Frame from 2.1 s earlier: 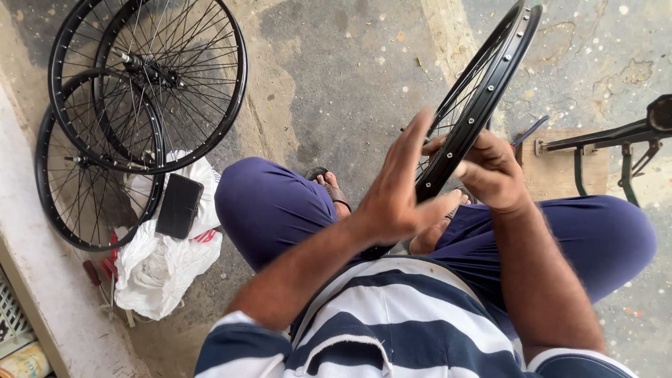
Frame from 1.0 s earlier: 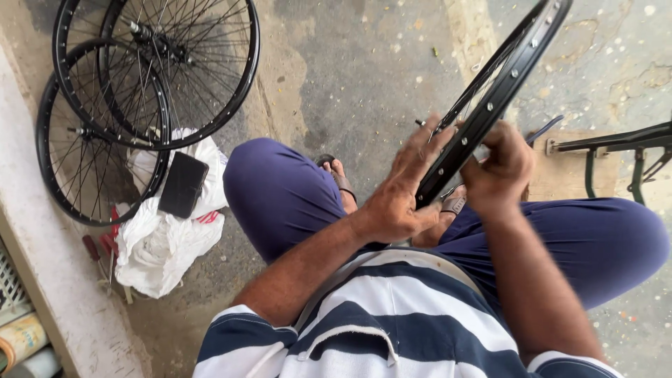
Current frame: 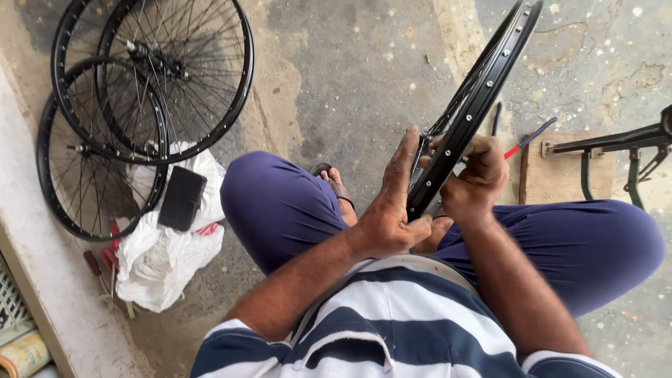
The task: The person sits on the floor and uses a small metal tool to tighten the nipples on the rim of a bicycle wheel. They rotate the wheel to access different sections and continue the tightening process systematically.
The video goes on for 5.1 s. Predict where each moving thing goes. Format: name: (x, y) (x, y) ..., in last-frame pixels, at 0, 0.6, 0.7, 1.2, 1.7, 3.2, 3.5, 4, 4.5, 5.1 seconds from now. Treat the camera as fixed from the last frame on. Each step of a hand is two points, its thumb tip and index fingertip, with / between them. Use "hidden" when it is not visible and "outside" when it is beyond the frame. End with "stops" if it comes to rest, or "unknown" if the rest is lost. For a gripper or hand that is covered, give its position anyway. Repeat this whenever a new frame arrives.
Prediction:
black spoked bicycle wheel: (469, 108) (468, 114) (467, 115) (466, 114) (468, 123) (476, 132) (465, 127) (469, 122) (476, 110) (475, 108)
small metal spoke wrench: (463, 160) (463, 160) (462, 161) (462, 161) hidden (477, 172) (477, 164) (477, 150) hidden hidden
left hand: (426, 221)/(409, 136) (431, 213)/(411, 134) (429, 212)/(410, 132) (426, 220)/(408, 139) (436, 155)/(462, 149) (428, 128)/(445, 131) (476, 158)/(468, 66) (432, 210)/(440, 131) (427, 211)/(433, 128) (427, 209)/(427, 123)
right hand: (430, 158)/(450, 148) (468, 161)/(438, 141) (467, 155)/(444, 139) (440, 156)/(445, 142) (461, 162)/(463, 139) (456, 161)/(463, 155) (467, 152)/(455, 143) (463, 151)/(469, 145) (460, 152)/(461, 120) (460, 153)/(462, 135)

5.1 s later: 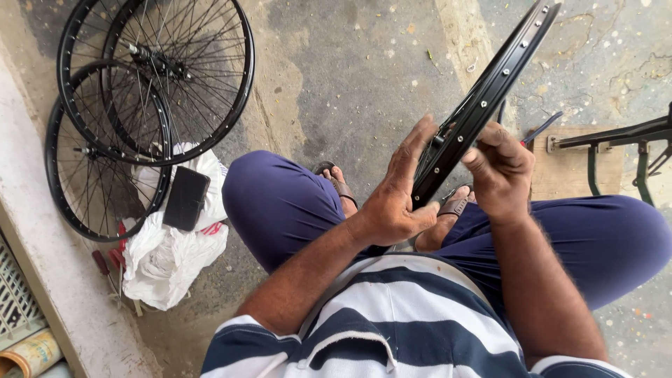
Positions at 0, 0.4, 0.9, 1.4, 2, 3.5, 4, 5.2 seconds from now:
right hand: (462, 154)/(465, 135) (461, 159)/(464, 134) (482, 155)/(478, 133) (450, 145)/(462, 129) (469, 165)/(443, 140) (477, 145)/(456, 123) (473, 145)/(452, 122) (458, 155)/(466, 133)

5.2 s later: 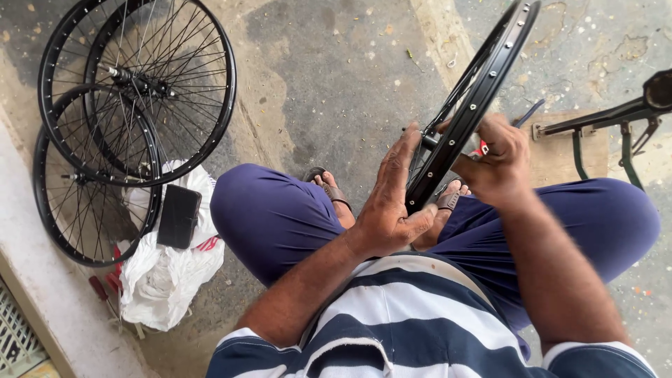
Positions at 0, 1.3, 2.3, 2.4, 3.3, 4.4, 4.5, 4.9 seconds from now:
black spoked bicycle wheel: (469, 107) (462, 103) (458, 105) (458, 108) (461, 105) (456, 105) (453, 106) (449, 105)
small metal spoke wrench: (480, 150) hidden hidden hidden hidden hidden hidden (449, 139)
right hand: (444, 156)/(451, 133) (449, 146)/(441, 131) (451, 141)/(433, 118) (447, 154)/(431, 125) (442, 144)/(445, 126) (461, 135)/(443, 121) (446, 158)/(446, 129) (440, 146)/(445, 131)

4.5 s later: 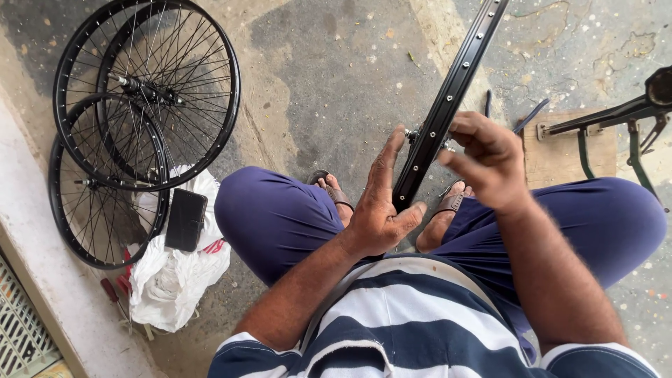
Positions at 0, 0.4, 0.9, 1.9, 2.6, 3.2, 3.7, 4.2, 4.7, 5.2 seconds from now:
black spoked bicycle wheel: (446, 105) (444, 104) (455, 108) (449, 113) (453, 113) (458, 124) (472, 126) stops
small metal spoke wrench: hidden (445, 138) (451, 137) (462, 136) hidden hidden (476, 170) (477, 171) hidden hidden
left hand: (420, 209)/(396, 135) (421, 211)/(395, 136) (423, 212)/(400, 139) (417, 208)/(418, 129) (420, 215)/(407, 134) (426, 157)/(450, 143) (433, 154)/(458, 144) (437, 145)/(461, 141) (439, 153)/(464, 153) (431, 159)/(461, 154)
right hand: (441, 156)/(440, 127) (437, 145)/(441, 131) (435, 158)/(434, 131) (461, 147)/(468, 137) (454, 144)/(440, 137) (443, 164)/(445, 137) (448, 145)/(458, 145) (439, 158)/(457, 152) (446, 183)/(445, 150) (448, 182)/(445, 146)

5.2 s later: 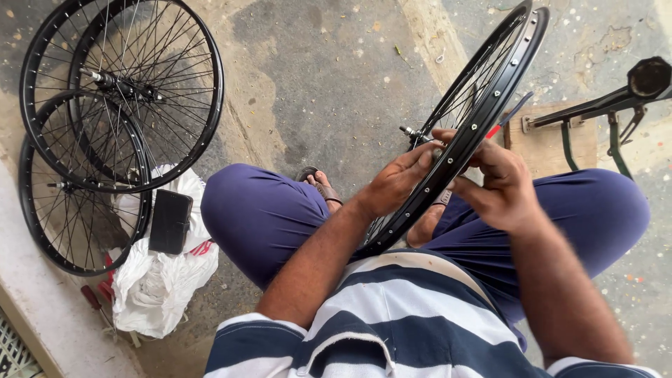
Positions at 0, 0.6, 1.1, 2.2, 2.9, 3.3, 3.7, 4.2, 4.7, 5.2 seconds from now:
black spoked bicycle wheel: (465, 126) (463, 123) (464, 112) (459, 104) (455, 105) (457, 106) (453, 104) (456, 104) (451, 103) (451, 101)
small metal spoke wrench: hidden hidden (483, 136) hidden hidden hidden hidden hidden hidden (464, 146)
left hand: (427, 155)/(455, 149) (418, 120)/(436, 112) (440, 197)/(435, 128) (419, 212)/(416, 143) (435, 203)/(418, 135) (438, 210)/(420, 141) (434, 209)/(414, 140) (441, 210)/(420, 145) (437, 207)/(415, 139) (436, 204)/(411, 140)
right hand: (445, 177)/(442, 141) (444, 175)/(453, 156) (484, 149)/(486, 143) (443, 157)/(430, 131) (453, 155)/(429, 132) (425, 163)/(411, 141) (419, 167)/(408, 139) (425, 139)/(452, 155) (451, 148)/(431, 126) (427, 150)/(434, 130)

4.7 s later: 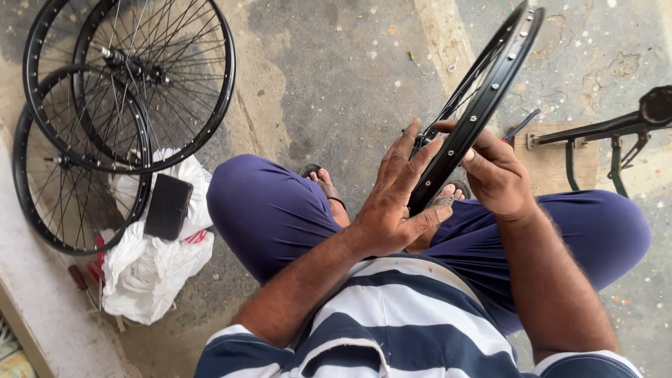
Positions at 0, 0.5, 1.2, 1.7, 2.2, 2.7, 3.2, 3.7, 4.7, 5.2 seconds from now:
black spoked bicycle wheel: (472, 108) (472, 107) (472, 110) (475, 110) (478, 110) (479, 112) (473, 110) (474, 112) (477, 112) (456, 138)
small metal spoke wrench: hidden (479, 153) (475, 157) (473, 160) hidden hidden hidden (469, 163) (461, 172) (456, 177)
left hand: (448, 213)/(434, 142) (447, 210)/(429, 143) (448, 211)/(429, 145) (449, 216)/(429, 141) (452, 218)/(431, 141) (451, 217)/(428, 144) (447, 216)/(424, 139) (447, 216)/(422, 138) (430, 215)/(437, 141) (424, 151)/(448, 150)
right hand: (466, 154)/(447, 130) (442, 155)/(451, 134) (453, 167)/(442, 134) (449, 154)/(450, 144) (461, 157)/(448, 131) (443, 148)/(469, 160) (456, 159)/(441, 137) (432, 148)/(460, 152) (448, 178)/(451, 143) (441, 181)/(451, 157)

